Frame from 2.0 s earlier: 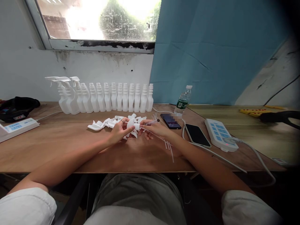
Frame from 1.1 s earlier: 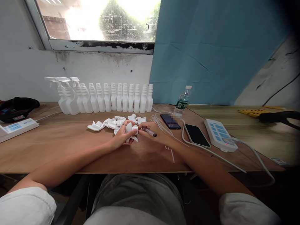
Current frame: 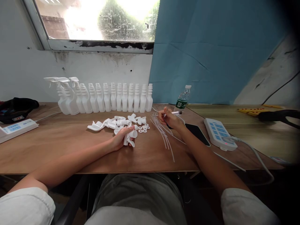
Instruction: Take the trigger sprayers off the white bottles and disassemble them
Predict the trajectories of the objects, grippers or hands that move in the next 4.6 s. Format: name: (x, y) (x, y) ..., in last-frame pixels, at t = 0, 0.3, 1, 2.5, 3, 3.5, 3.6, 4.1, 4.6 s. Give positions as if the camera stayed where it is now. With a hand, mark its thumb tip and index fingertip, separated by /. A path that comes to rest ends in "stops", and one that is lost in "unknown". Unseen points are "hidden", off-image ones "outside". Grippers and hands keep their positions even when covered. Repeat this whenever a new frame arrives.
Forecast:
white trigger sprayer head: (130, 136) (129, 133) (128, 134) (129, 141) (126, 135) (129, 134) (128, 134) (124, 127) (123, 133)
small screwdriver: (174, 113) (174, 114) (160, 116) (153, 129) (152, 130) (156, 126) (157, 121) (148, 131) (155, 121)
left hand: (135, 126)/(134, 134) (133, 124)/(132, 131) (132, 126)/(131, 131) (136, 133)/(134, 135) (133, 129)/(131, 134) (133, 125)/(134, 131) (132, 125)/(133, 131) (125, 114)/(131, 121) (124, 129)/(128, 123)
right hand: (164, 108)/(164, 121) (161, 110)/(162, 123) (151, 116)/(154, 121) (142, 127)/(149, 133) (141, 129)/(139, 132) (147, 120)/(137, 125) (151, 114)/(141, 121) (144, 121)/(143, 136) (144, 119)/(147, 129)

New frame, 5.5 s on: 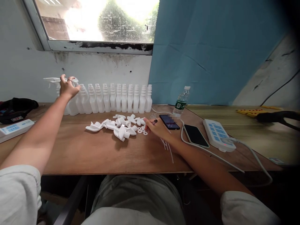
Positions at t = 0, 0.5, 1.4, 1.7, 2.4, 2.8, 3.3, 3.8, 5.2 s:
small screwdriver: (154, 121) (155, 122) hidden hidden (150, 106) (150, 107) (157, 105) hidden hidden
white plastic bottle: (79, 103) (79, 103) (127, 146) (135, 134) (133, 126) (131, 125) hidden hidden (78, 101)
white trigger sprayer head: (74, 81) (72, 79) (153, 109) (161, 102) (163, 101) (164, 102) (177, 102) (183, 95) (167, 98)
thin plastic dip tube: hidden hidden hidden hidden hidden hidden (164, 110) (156, 110) (150, 128)
left hand: (81, 88)/(74, 80) (75, 83)/(71, 79) (152, 107)/(151, 101) (147, 112)/(145, 105) (131, 118)/(136, 127) (130, 118)/(135, 128) unknown
right hand: (144, 119)/(146, 131) (144, 119)/(146, 131) (147, 114)/(144, 116) (157, 104)/(156, 108) (162, 107)/(159, 103) (160, 108)/(158, 105) (172, 107)/(168, 103) (182, 96)/(179, 96) (167, 103)/(167, 102)

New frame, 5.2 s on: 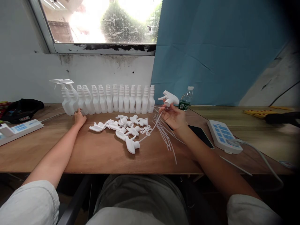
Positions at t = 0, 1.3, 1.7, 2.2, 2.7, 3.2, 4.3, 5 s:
small screwdriver: hidden hidden hidden (152, 131) (154, 128) (150, 131) (149, 128) (158, 126)
white trigger sprayer head: (170, 99) (163, 106) (151, 107) (132, 122) (128, 126) (129, 128) (128, 129) (126, 122)
thin plastic dip tube: (153, 128) (161, 131) (159, 131) (157, 139) hidden hidden hidden hidden
left hand: (84, 117)/(81, 110) (145, 151)/(144, 149) (140, 134)/(138, 132) (131, 119)/(133, 120) (129, 116)/(131, 122) (132, 122)/(130, 122) (131, 124)/(131, 123) (128, 118)/(128, 119)
right hand: (170, 103)/(170, 103) (161, 110)/(162, 108) (153, 117)/(152, 109) (143, 130)/(137, 119) (146, 126)/(145, 126) (143, 131)/(143, 132) (142, 127)/(140, 127) (149, 120)/(143, 122)

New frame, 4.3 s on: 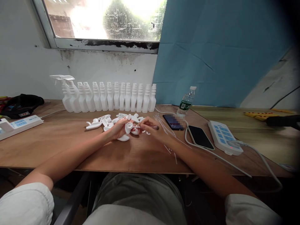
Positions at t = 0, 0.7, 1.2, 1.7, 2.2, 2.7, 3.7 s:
small screwdriver: (150, 127) (159, 125) stops
white trigger sprayer head: (128, 127) (127, 121) (124, 118) hidden hidden hidden hidden
white plastic bottle: (75, 101) (75, 101) (75, 101) (75, 101) (75, 101) (75, 100) (69, 97)
left hand: (132, 122)/(132, 121) (129, 116)/(129, 117) (128, 124)/(129, 116) (121, 115)/(122, 113) (83, 111)/(80, 107) (84, 113)/(80, 109) (70, 105)/(66, 102)
right hand: (143, 126)/(141, 126) (151, 119)/(144, 120) (150, 118)/(146, 120) (149, 120)/(147, 125) (148, 120)/(148, 127) (148, 120)/(147, 128) (150, 119)/(147, 125)

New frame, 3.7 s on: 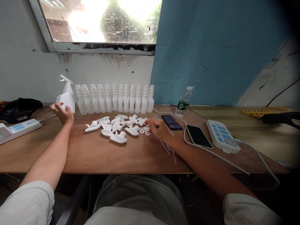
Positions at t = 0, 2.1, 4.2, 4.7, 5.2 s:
small screwdriver: (156, 126) (175, 108) (168, 112) (170, 112) (172, 110)
white plastic bottle: (67, 100) hidden (74, 100) stops
white trigger sprayer head: (67, 81) (167, 105) (161, 110) (162, 109) (164, 108)
thin plastic dip tube: hidden (141, 90) (140, 103) (142, 102) (143, 102)
white bottle with trigger sprayer: (65, 101) (65, 101) hidden hidden (64, 119)
right hand: (149, 120)/(146, 126) (163, 108)/(166, 104) (158, 112)/(161, 110) (160, 111)/(162, 109) (160, 110)/(164, 109)

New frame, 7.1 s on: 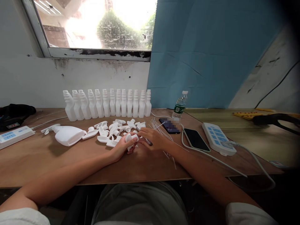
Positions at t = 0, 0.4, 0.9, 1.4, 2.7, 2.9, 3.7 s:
small screwdriver: (147, 141) (148, 145) (162, 121) (160, 127) (155, 143) (153, 145) (152, 132)
thin plastic dip tube: (140, 138) (139, 140) (168, 135) hidden hidden hidden hidden
left hand: (137, 138)/(137, 136) (136, 136)/(133, 140) (133, 134)/(133, 140) (128, 130)/(134, 139) (134, 133)/(133, 139) (134, 134)/(134, 138) (132, 133)/(132, 140)
right hand: (140, 141)/(139, 139) (138, 141)/(146, 143) (161, 116)/(161, 126) (160, 117)/(160, 132) (146, 141)/(146, 145) (144, 142)/(148, 146) (144, 133)/(140, 136)

